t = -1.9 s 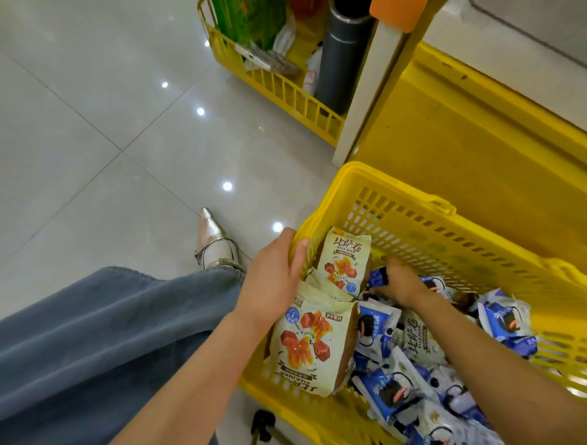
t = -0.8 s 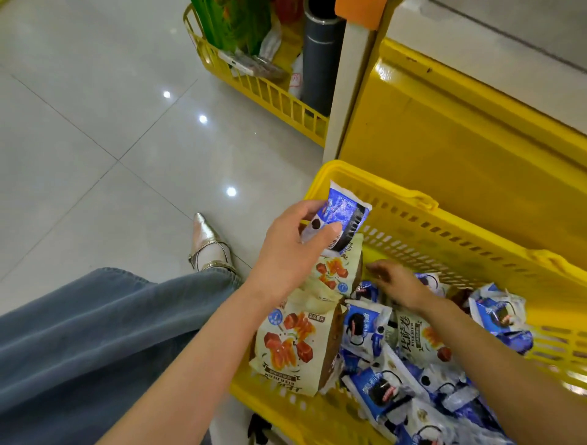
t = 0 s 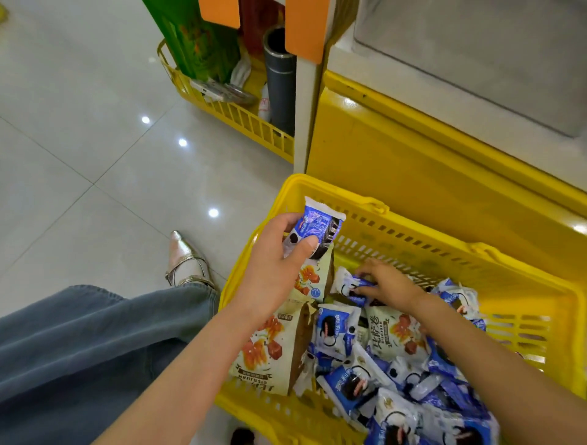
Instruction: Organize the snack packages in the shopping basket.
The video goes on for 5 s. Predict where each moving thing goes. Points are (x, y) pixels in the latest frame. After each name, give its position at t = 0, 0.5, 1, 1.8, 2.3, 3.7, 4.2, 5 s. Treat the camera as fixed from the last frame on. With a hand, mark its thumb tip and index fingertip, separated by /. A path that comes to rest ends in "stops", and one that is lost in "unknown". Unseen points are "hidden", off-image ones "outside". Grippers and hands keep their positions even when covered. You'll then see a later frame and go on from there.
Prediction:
cream and brown pizza roll bag: (396, 335) (396, 335) (382, 327) (403, 317) (381, 255) (308, 257) stops
cream and brown pizza roll bag: hidden hidden hidden hidden hidden hidden (384, 298) (436, 293)
small blue cookie packet: (316, 228) (379, 369) (372, 370) hidden hidden hidden hidden hidden
small blue cookie packet: (350, 285) (485, 359) (509, 379) hidden hidden hidden hidden hidden
bunch of blue and white cookie packets: (399, 381) (399, 381) (399, 381) (421, 409) (415, 427) (397, 361) (397, 375) (393, 374)
left hand: (314, 233)/(313, 212) (381, 366)/(382, 332) (374, 378)/(382, 347) (379, 354)/(373, 315) (363, 252)/(350, 208) (376, 268)/(371, 259) (371, 279)/(362, 273) (450, 273)/(449, 272)
right hand: (352, 290)/(355, 279) (480, 339)/(473, 326) (383, 314)/(382, 292) (415, 309)/(421, 306) (396, 285)/(398, 250) (382, 303)/(389, 271) (393, 320)/(387, 305) (395, 303)/(431, 238)

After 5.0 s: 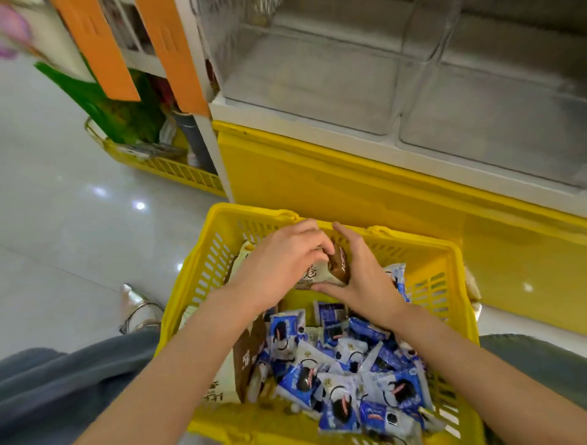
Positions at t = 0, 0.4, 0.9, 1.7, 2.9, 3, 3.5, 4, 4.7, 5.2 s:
cream and brown pizza roll bag: (323, 267) (267, 258) (244, 275) (244, 278) (244, 278) (244, 278) (244, 278) hidden hidden hidden
cream and brown pizza roll bag: hidden hidden hidden (363, 308) (339, 281) (338, 276) (245, 251) (247, 271) stops
bunch of blue and white cookie packets: (347, 365) (347, 365) (347, 365) (363, 354) (345, 368) (345, 368) (345, 368) (345, 368) (350, 356) (349, 336)
left hand: (331, 250)/(333, 250) (191, 265)/(194, 254) (190, 277)/(194, 279) (364, 296)/(352, 295) (316, 274)/(315, 275) (305, 273)/(302, 275) (183, 293)/(189, 297) (189, 278)/(193, 266) (325, 348)/(313, 331) (336, 291)/(321, 278)
right hand: (307, 287)/(327, 229) (268, 262)/(288, 245) (258, 271)/(278, 252) (372, 292)/(388, 267) (359, 264)/(359, 262) (355, 260)/(334, 269) (250, 240)/(261, 241) (309, 357)/(306, 324) (358, 351)/(374, 342) (358, 274)/(373, 268)

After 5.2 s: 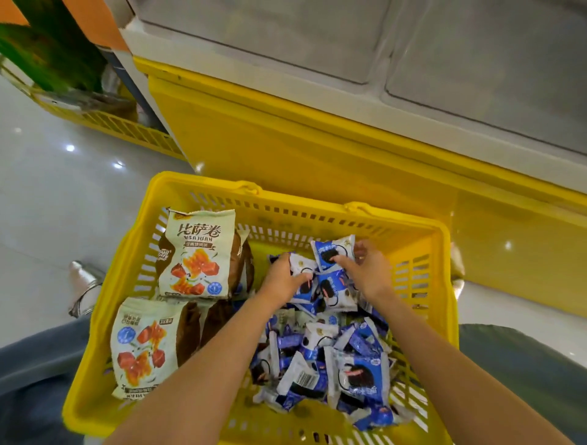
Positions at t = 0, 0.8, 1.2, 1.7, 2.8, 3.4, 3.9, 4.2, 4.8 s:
bunch of blue and white cookie packets: (323, 317) (325, 334) (329, 331) (323, 322) (330, 323) (320, 322) (319, 324) (326, 317) (321, 323)
left hand: (309, 271)/(294, 256) (332, 357)/(308, 331) (322, 288)/(301, 263) (287, 260)/(278, 245) (299, 248)/(309, 240) (312, 336)/(303, 308) (320, 314)/(308, 300) (316, 246)/(306, 239) (299, 391)/(295, 369)
right hand: (335, 253)/(352, 245) (346, 403)/(356, 329) (345, 341)/(362, 290) (356, 266)/(375, 243) (381, 256)/(400, 241) (325, 320)/(340, 301) (330, 293)/(339, 270) (372, 258)/(388, 241) (329, 359)/(349, 310)

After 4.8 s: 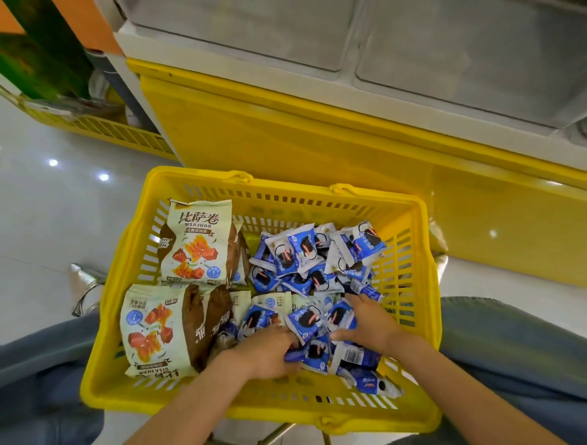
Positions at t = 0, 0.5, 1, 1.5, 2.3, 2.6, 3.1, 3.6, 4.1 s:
cream and brown pizza roll bag: (273, 306) (273, 306) (273, 306) (280, 314) (294, 288) (240, 272) (179, 219) (173, 206) (173, 206)
cream and brown pizza roll bag: hidden hidden hidden hidden (291, 325) (291, 325) (291, 325) (291, 325) (303, 311)
left hand: (300, 364)/(295, 346) (293, 315)/(296, 295) (286, 227)/(271, 216) (286, 299)/(282, 287) (269, 258)/(267, 265) (134, 277)/(133, 267) (115, 281)/(126, 294) (113, 281)/(121, 284) (282, 288)/(278, 268)
right hand: (326, 333)/(342, 288) (330, 320)/(334, 289) (320, 228)/(332, 213) (302, 298)/(303, 284) (297, 311)/(311, 264) (251, 266)/(274, 238) (174, 242)/(234, 227) (245, 258)/(258, 246) (300, 302)/(303, 288)

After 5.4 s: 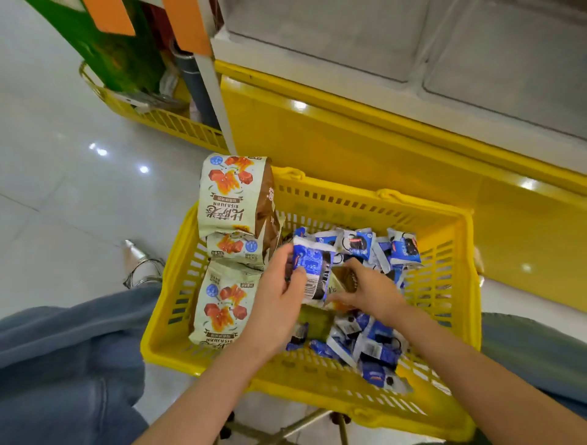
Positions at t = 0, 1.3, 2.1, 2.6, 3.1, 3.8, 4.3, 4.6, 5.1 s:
cream and brown pizza roll bag: (340, 288) (203, 304) stops
small blue cookie packet: (312, 270) (183, 269) (309, 244) (350, 247) hidden hidden hidden hidden hidden
small blue cookie packet: hidden hidden (331, 329) (331, 329) (334, 331) (288, 232) (317, 274) (330, 292) (332, 295)
bunch of blue and white cookie packets: (367, 317) (367, 317) (352, 294) (353, 292) (354, 284) stops
left hand: (302, 265)/(313, 250) (165, 256)/(175, 232) (319, 250)/(304, 220) (344, 246)/(338, 225) (335, 325)/(327, 314) (300, 237)/(294, 218) (314, 275)/(304, 261) (328, 296)/(329, 283) (308, 237)/(299, 240)
right hand: (323, 296)/(339, 266) (292, 298)/(300, 283) (361, 292)/(355, 279) (387, 295)/(365, 273) (341, 343)/(338, 312) (298, 335)/(293, 317) (349, 296)/(349, 299) (380, 279)/(376, 272) (324, 257)/(336, 223)

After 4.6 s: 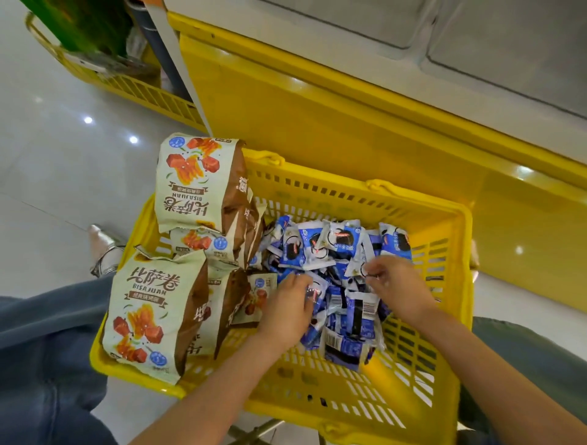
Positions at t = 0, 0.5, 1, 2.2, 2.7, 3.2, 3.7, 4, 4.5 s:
bunch of blue and white cookie packets: (335, 284) (335, 284) (335, 287) (347, 295) (334, 292) (339, 291) (341, 291) (341, 296) (341, 297)
left hand: (310, 294)/(312, 279) (292, 226)/(283, 230) (301, 239)/(297, 241) (324, 260)/(313, 239) (307, 249)/(281, 236) (307, 252)/(288, 241) (313, 301)/(310, 302) (317, 297)/(304, 308) (313, 338)/(304, 304)
right hand: (367, 277)/(363, 268) (307, 251)/(323, 212) (322, 261)/(324, 229) (372, 260)/(363, 239) (320, 235)/(339, 224) (333, 256)/(336, 236) (331, 332)/(360, 275) (353, 317)/(376, 289) (350, 336)/(367, 311)

